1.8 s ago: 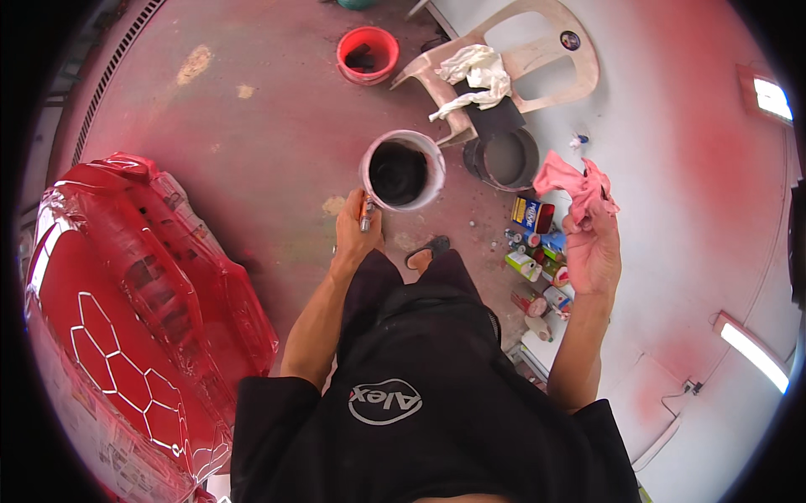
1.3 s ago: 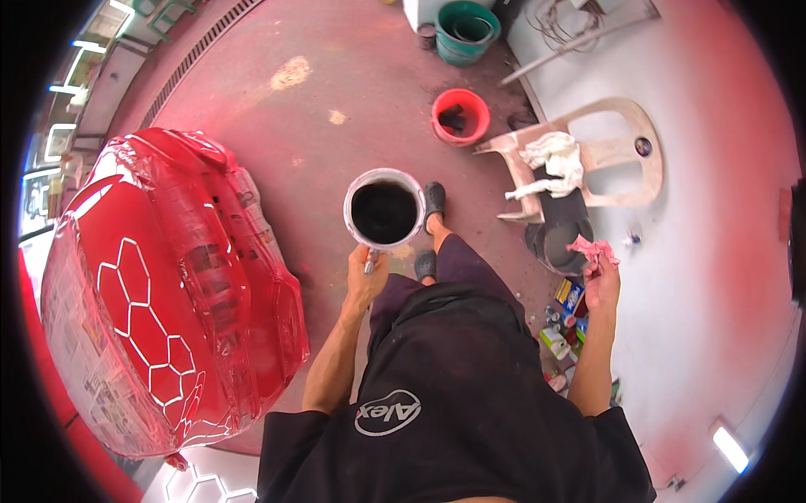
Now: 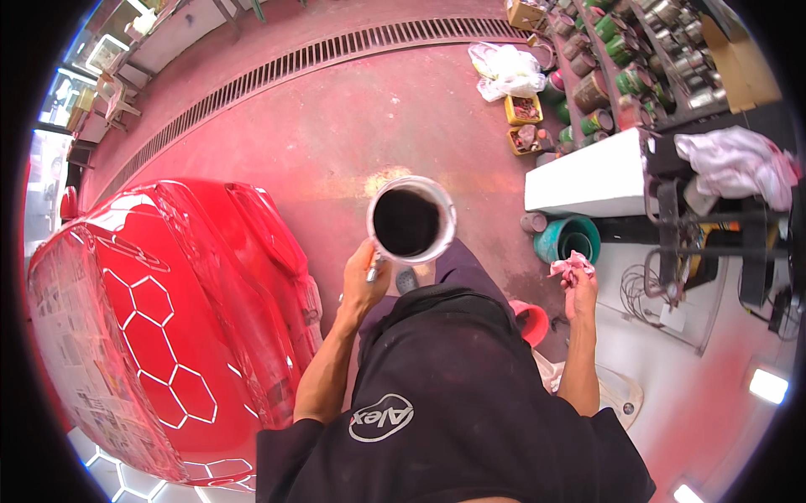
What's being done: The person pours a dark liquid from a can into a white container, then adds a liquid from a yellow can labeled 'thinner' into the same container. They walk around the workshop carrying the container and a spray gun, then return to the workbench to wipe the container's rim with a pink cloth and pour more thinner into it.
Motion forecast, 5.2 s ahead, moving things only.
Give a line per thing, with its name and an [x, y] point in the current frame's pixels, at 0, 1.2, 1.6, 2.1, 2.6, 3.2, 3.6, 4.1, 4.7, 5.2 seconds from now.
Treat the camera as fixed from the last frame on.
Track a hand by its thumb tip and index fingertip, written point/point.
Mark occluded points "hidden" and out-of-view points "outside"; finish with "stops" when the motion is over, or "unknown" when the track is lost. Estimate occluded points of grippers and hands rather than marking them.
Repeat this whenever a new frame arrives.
orange spray gun with white cup: [403, 230] outside outside outside outside outside outside outside stops
pink cloth: [573, 265] [535, 25] outside outside outside outside outside outside outside outside
left hand: [381, 257]/[386, 242] outside outside outside outside outside outside outside stops
right hand: [573, 265]/[576, 256] [538, 22]/[537, 24] outside outside outside outside outside outside outside outside

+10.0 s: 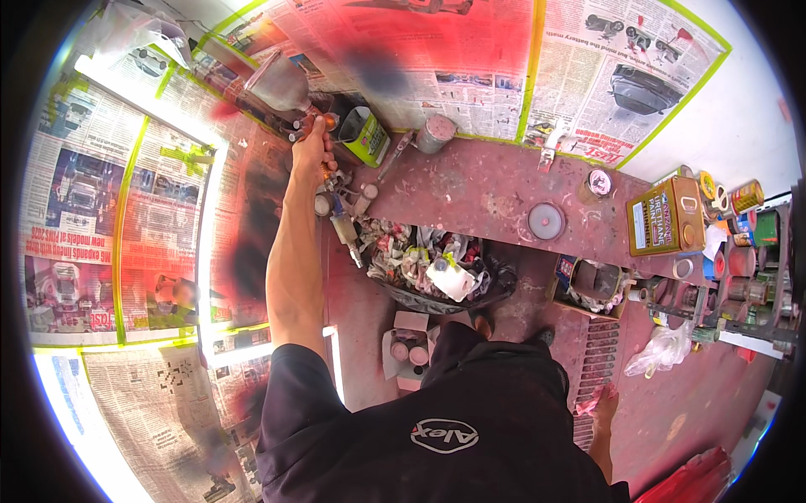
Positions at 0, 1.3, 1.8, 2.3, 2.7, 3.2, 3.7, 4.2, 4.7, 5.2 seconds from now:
orange spray gun with white cup: [307, 116] [278, 144] [292, 111] [292, 124] [352, 205] [499, 294] [506, 292] [516, 293] [533, 297] [530, 302]
pink cloth: [589, 404] [582, 405] [585, 401] [582, 406] [602, 373] [636, 305] [635, 316] [623, 312] [585, 306] [585, 311]
left hand: [320, 119]/[325, 132] [282, 165]/[255, 153] [281, 133]/[267, 113] [282, 143]/[264, 125] [368, 242]/[364, 223] [480, 311]/[479, 286] [482, 304]/[484, 285] [484, 307]/[488, 281] [506, 315]/[502, 280] [499, 317]/[497, 282]
right hand: [609, 382]/[600, 391] [598, 386]/[592, 393] [588, 394]/[588, 393] [585, 401]/[588, 399] [604, 369]/[608, 367] [635, 322]/[644, 302] [655, 313]/[647, 300] [637, 327]/[642, 308] [588, 334]/[584, 320] [571, 357]/[557, 323]

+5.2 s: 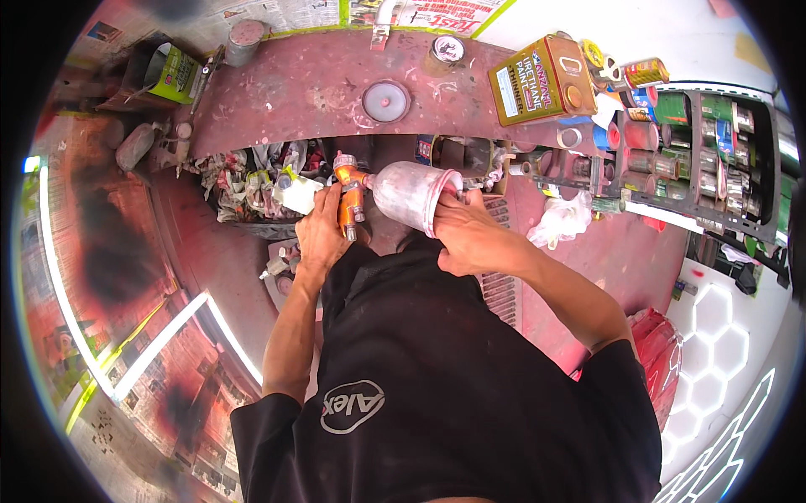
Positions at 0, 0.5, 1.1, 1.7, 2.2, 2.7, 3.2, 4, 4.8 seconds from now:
orange spray gun with white cup: [384, 196] [384, 195] [367, 198] [390, 202] [374, 208] [369, 194] [375, 195] [372, 200] [385, 203]
pink cloth: [451, 192] [440, 205] [449, 181] [419, 187] [414, 179] [421, 177] [392, 183] [412, 195] [416, 217]
left hand: [353, 222]/[338, 183] [353, 210]/[346, 178] [349, 221]/[352, 196] [370, 222]/[368, 196] [354, 225]/[356, 201] [347, 230]/[350, 205] [349, 228]/[351, 199] [347, 226]/[354, 198] [352, 219]/[353, 193]
right hand: [449, 250]/[419, 214] [451, 240]/[423, 216] [448, 199]/[435, 197] [406, 212]/[395, 213] [421, 191]/[413, 196] [429, 192]/[424, 181] [401, 206]/[396, 200] [437, 219]/[431, 214] [424, 230]/[414, 222]

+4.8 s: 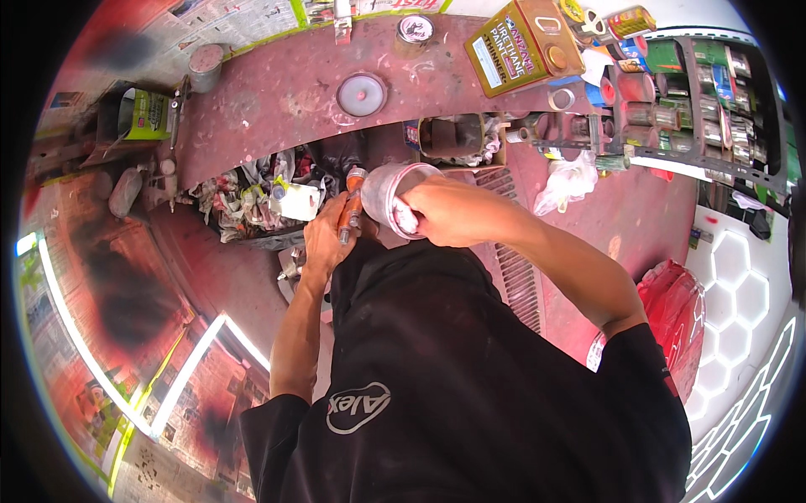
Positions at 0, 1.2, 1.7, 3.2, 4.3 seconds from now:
orange spray gun with white cup: [379, 199] [389, 154] [439, 149] [367, 210] [334, 207]
pink cloth: [405, 215] [459, 91] stops
yellow rectangular thinner can: [523, 47] [547, 56] [589, 137] [537, 61] [531, 62]
left hand: [348, 221]/[345, 194] [365, 206]/[361, 183] [401, 194]/[397, 173] [347, 241]/[344, 224] [323, 252]/[322, 236]
right hand: [419, 225]/[407, 218] [542, 83]/[592, 67] [586, 180]/[631, 139] [531, 78]/[583, 81] [550, 154]/[571, 149]

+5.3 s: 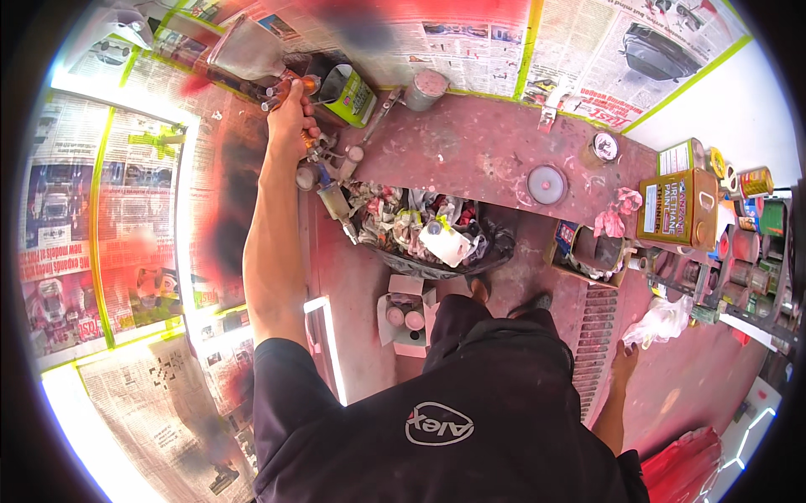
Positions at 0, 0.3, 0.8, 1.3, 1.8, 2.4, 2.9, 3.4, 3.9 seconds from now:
orange spray gun with white cup: [277, 86] [276, 79] [272, 75] [269, 71] [267, 72] [265, 72] [264, 72] [263, 102] [259, 123]
left hand: [299, 81]/[303, 100] [296, 77]/[298, 97] [291, 72]/[292, 92] [289, 67]/[287, 89] [288, 68]/[286, 90] [285, 69]/[284, 91] [284, 70]/[281, 92] [284, 118]/[282, 117] [265, 148]/[241, 144]
right hand: [622, 340]/[634, 341] [607, 353]/[617, 353] [607, 344]/[617, 343] [602, 344]/[612, 342] [601, 342]/[610, 340] [600, 343]/[609, 341] [601, 342]/[610, 340] [599, 343]/[608, 340] [591, 347]/[600, 342]

